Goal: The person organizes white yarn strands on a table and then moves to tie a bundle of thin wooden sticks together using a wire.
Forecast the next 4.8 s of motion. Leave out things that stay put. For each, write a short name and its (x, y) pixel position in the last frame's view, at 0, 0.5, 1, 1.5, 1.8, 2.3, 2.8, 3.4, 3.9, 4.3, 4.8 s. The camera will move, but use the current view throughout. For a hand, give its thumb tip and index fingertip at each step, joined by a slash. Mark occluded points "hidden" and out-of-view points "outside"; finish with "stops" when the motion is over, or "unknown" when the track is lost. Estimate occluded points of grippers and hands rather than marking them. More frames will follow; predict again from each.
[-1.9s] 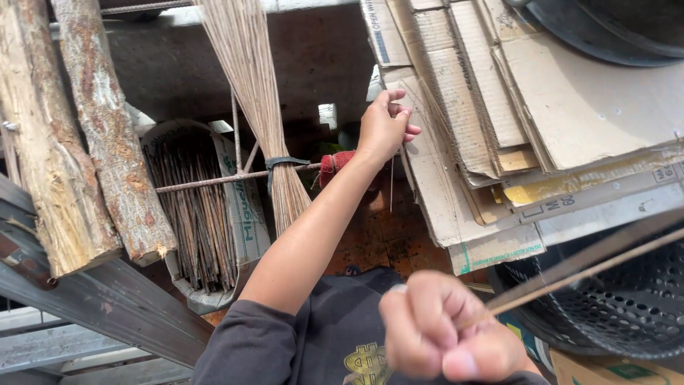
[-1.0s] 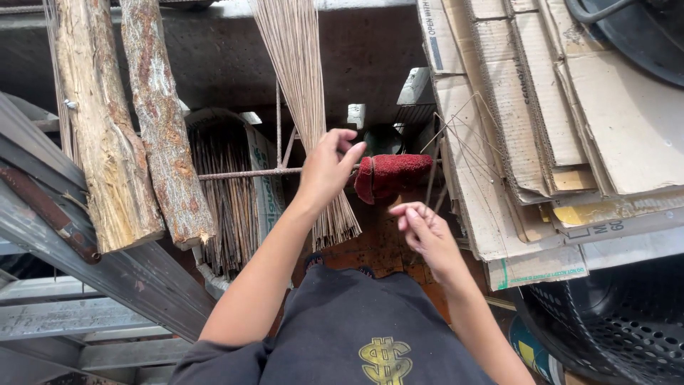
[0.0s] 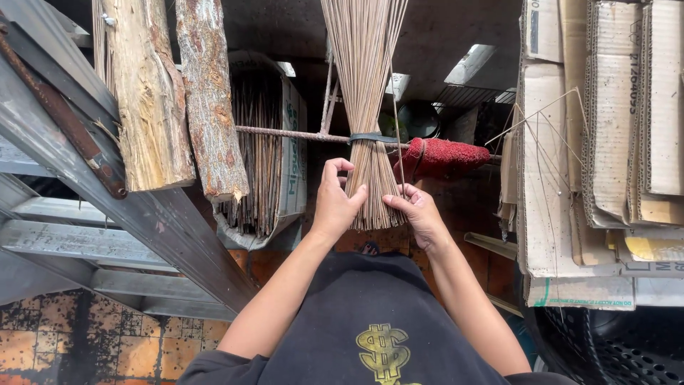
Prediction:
small bunch of thin sticks: (398, 139) (389, 160) (393, 161) (392, 156) (392, 154) (386, 153) (388, 167) (392, 163) (393, 179) (398, 195) (399, 264)
thin wooden stick: hidden hidden hidden hidden hidden hidden hidden (382, 222) (386, 222) (389, 223) (383, 271)
left hand: (366, 190)/(351, 169) (367, 195)/(370, 186) (364, 198)/(368, 197) (376, 200)/(369, 200) (383, 198)/(370, 203) (369, 195)/(365, 196) (372, 212)/(367, 209) (379, 220)/(373, 218) (380, 202)/(380, 202) (388, 206)/(386, 192) (383, 242)/(383, 222)
right hand: (383, 196)/(388, 191) (381, 198)/(386, 191) (381, 203)/(385, 191) (382, 203)/(380, 192) (382, 204)/(381, 193) (374, 207)/(381, 193) (373, 196)/(373, 194) (376, 198)/(378, 200) (380, 224)/(384, 223) (389, 261)/(391, 262) (377, 329)/(377, 325)

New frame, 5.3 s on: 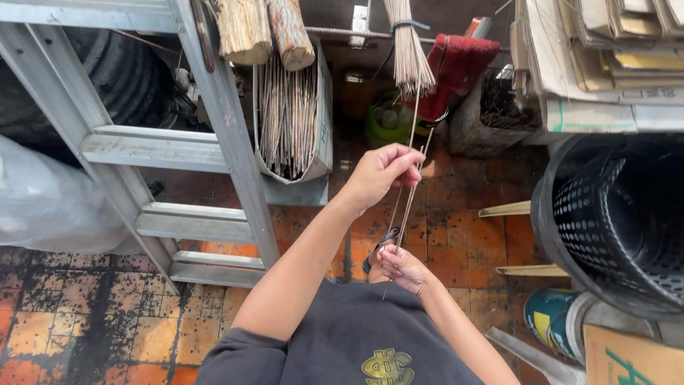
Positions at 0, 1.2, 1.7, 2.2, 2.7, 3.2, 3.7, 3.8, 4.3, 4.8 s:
small bunch of thin sticks: (410, 203) (430, 218) (393, 225) (371, 226) (367, 216) (411, 177) (480, 124) (494, 133) (546, 28) outside
thin wooden stick: (411, 150) (337, 218) (341, 198) (338, 209) (365, 209) (332, 181) (398, 179) (416, 157) (491, 47) outside
left hand: (414, 155)/(423, 156) (332, 222)/(329, 221) (320, 194)/(325, 194) (328, 193)/(334, 189) (362, 207)/(362, 195) (248, 159)/(282, 154) (368, 195)/(379, 192) (383, 162)/(394, 170) outside outside
right hand: (383, 251)/(382, 252) (429, 270)/(435, 263) (406, 275)/(407, 268) (364, 282)/(367, 284) (362, 250)/(351, 265) (374, 222)/(366, 222) (433, 159)/(426, 156) (454, 143)/(447, 141) (491, 63)/(486, 68) (627, 5)/outside

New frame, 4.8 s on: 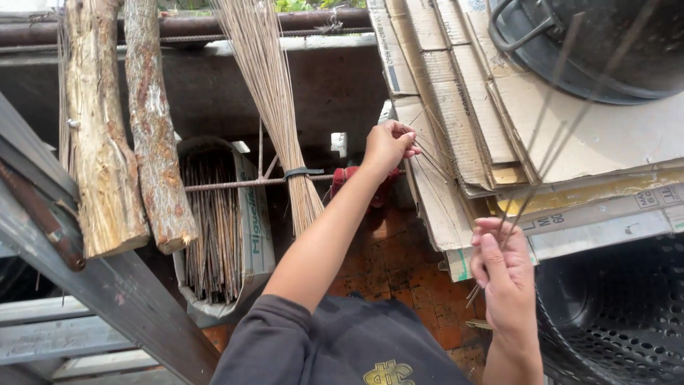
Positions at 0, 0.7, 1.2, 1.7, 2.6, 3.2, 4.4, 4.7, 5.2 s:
small bunch of thin sticks: (540, 171) (458, 168) (350, 176) (323, 188) (333, 190) (336, 189) (328, 188) (338, 178) (331, 230)
thin wooden stick: hidden hidden hidden hidden hidden hidden hidden (308, 245) (327, 269)
left hand: (412, 134)/(411, 137) (416, 134)/(412, 135) (309, 180)/(303, 176) (309, 220)/(286, 200) (307, 224)/(314, 221) (317, 228)/(316, 224) (313, 225)/(309, 229) (312, 240)/(308, 239) (309, 267)/(318, 275)
right hand: (485, 239)/(475, 228) (424, 223)/(419, 221) (350, 223)/(349, 222) (316, 226)/(322, 222) (327, 227)/(329, 223) (331, 226)/(332, 226) (321, 237)/(328, 225) (323, 231)/(335, 219) (327, 279)/(329, 281)

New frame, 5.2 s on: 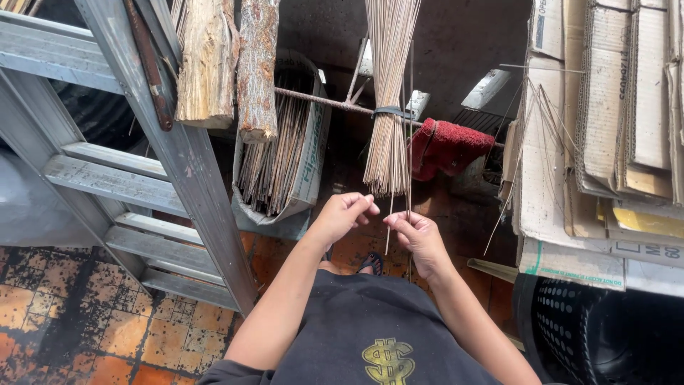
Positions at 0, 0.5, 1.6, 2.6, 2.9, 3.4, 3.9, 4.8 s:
small bunch of thin sticks: (409, 171) (366, 274) (408, 366) (406, 373) (378, 367) (342, 356) (321, 364) (350, 348)
thin wooden stick: (390, 209) (369, 227) (316, 293) (289, 286) (300, 280) (263, 346) (312, 315) (295, 307)
left hand: (374, 200)/(380, 211) (355, 256)/(366, 255) (300, 309)/(299, 303) (271, 321)/(271, 317) (275, 318)/(270, 317) (258, 309)/(263, 302) (297, 343)/(299, 344) (174, 350)/(222, 328)
right hand: (387, 218)/(387, 221) (347, 312)/(348, 310) outside outside outside outside outside (310, 369)/(308, 369)

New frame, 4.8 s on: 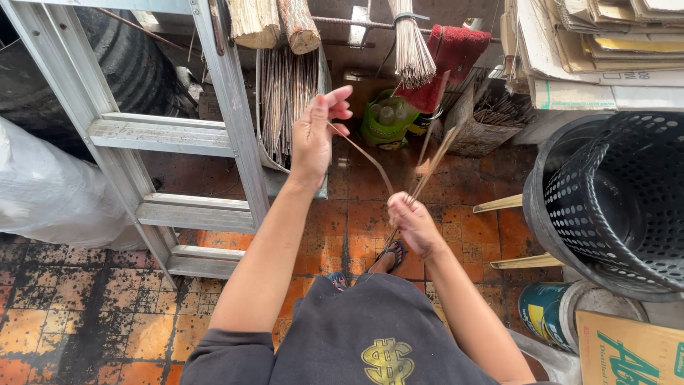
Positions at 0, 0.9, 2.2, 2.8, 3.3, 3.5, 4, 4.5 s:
small bunch of thin sticks: (425, 171) (560, 58) outside outside (446, 9) (447, 5) outside (447, 49)
thin wooden stick: (369, 157) (456, 114) (523, 28) (525, 6) stops
thin wooden stick: hidden hidden hidden hidden hidden hidden (432, 38) (434, 56)
left hand: (322, 99)/(350, 94) (418, 105)/(429, 112) outside (430, 7)/(422, 6) (427, 30)/(419, 31) (421, 25)/(418, 28) (430, 33)/(427, 35) (431, 29)/(425, 28)
right hand: (393, 202)/(390, 205) (526, 79)/(520, 83) outside (432, 36)/(439, 35) (426, 44)/(434, 44) (431, 40)/(440, 38) (432, 28)/(428, 33) (439, 77)/(431, 75)

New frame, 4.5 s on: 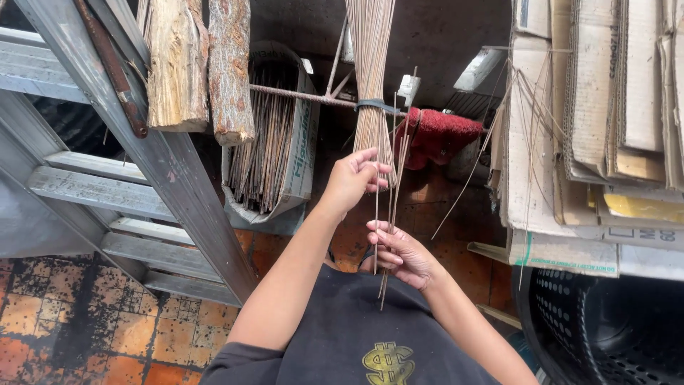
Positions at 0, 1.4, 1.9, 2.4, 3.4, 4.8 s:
small bunch of thin sticks: (394, 192) (364, 370) (367, 381) outside (315, 372) outside
thin wooden stick: (377, 198) (278, 303) (221, 321) (223, 347) (269, 342) (312, 360)
left hand: (375, 165)/(376, 151) (280, 328)/(281, 319) (251, 355)/(256, 352) (224, 371)/(232, 367) (263, 336)/(270, 337) (267, 350)/(269, 339)
right hand: (377, 230)/(370, 222) outside/(317, 383) outside outside outside (361, 374)/(354, 366)

